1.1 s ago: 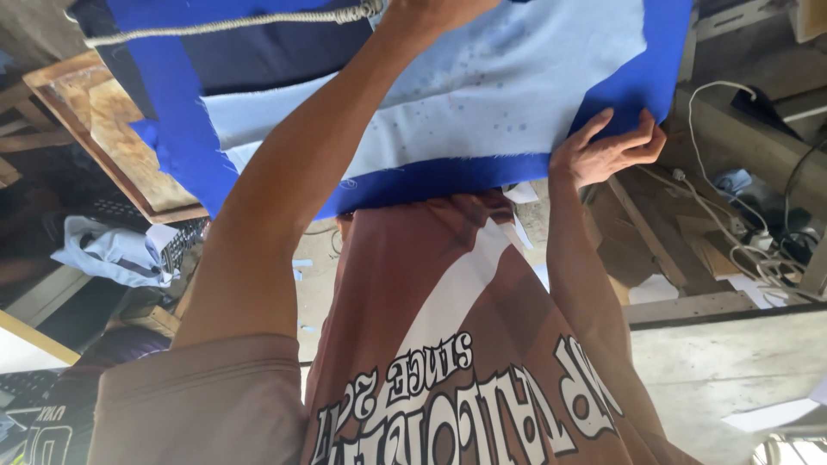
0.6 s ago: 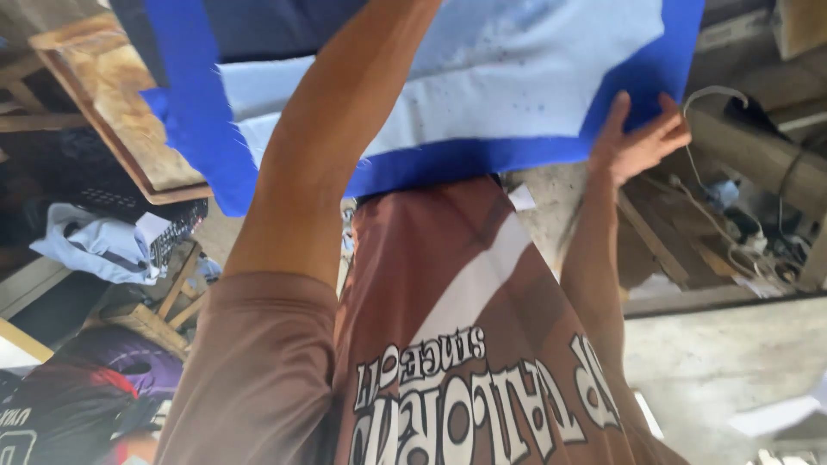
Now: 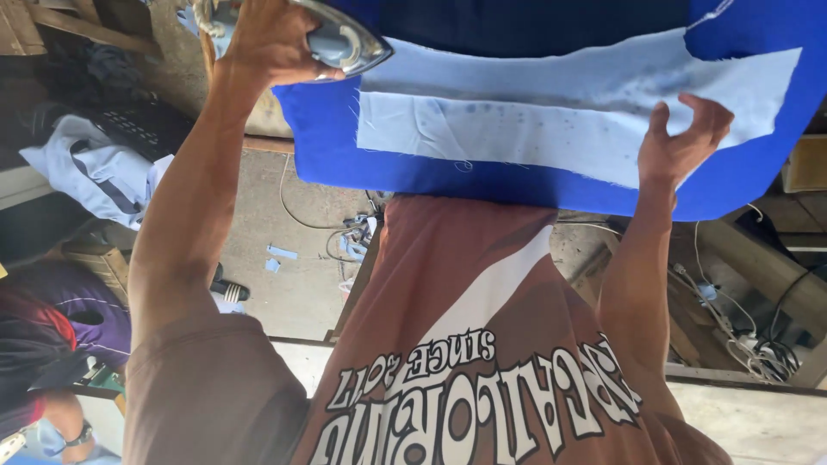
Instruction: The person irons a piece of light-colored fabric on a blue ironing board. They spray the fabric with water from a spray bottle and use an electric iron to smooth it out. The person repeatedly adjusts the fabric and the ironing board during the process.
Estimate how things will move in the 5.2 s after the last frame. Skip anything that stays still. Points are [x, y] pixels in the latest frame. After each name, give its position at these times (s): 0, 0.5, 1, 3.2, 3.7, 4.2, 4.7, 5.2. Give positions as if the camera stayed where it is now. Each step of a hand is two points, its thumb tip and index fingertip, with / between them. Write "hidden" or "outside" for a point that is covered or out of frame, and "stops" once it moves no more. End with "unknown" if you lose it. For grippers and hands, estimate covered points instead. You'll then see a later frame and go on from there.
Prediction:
electric iron with braided cord: [308, 36] [331, 40] [359, 40] hidden [398, 44] [429, 35] [433, 35] [450, 42]
left hand: [346, 77]/[331, 39] [364, 85]/[345, 46] [389, 75]/[358, 48] unknown
right hand: [666, 107]/[679, 97] [632, 177]/[693, 191] [664, 162]/[690, 184] stops

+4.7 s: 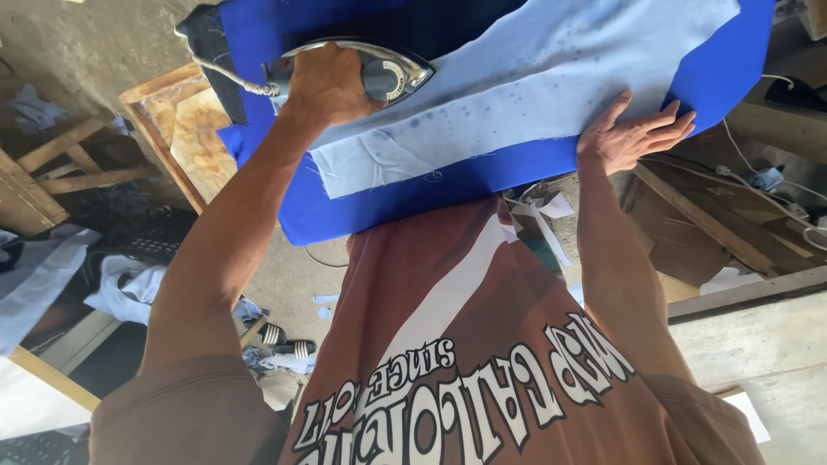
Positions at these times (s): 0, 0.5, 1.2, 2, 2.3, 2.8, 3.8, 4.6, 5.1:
electric iron with braided cord: [351, 78] [370, 76] [413, 59] [459, 30] [468, 35] [493, 16] outside [506, 6] [487, 31]
left hand: [388, 100]/[349, 80] [403, 102]/[371, 80] [444, 81]/[412, 66] [490, 57]/[453, 39] [506, 53]/[472, 25] [531, 30]/[491, 12] outside unknown
right hand: [635, 86]/[684, 101] [634, 87]/[684, 101] [634, 87]/[683, 99] [637, 84]/[686, 97] [633, 87]/[681, 98] [667, 93]/[699, 100] [716, 63]/[752, 78] [725, 66]/[759, 76] [715, 71]/[752, 84]

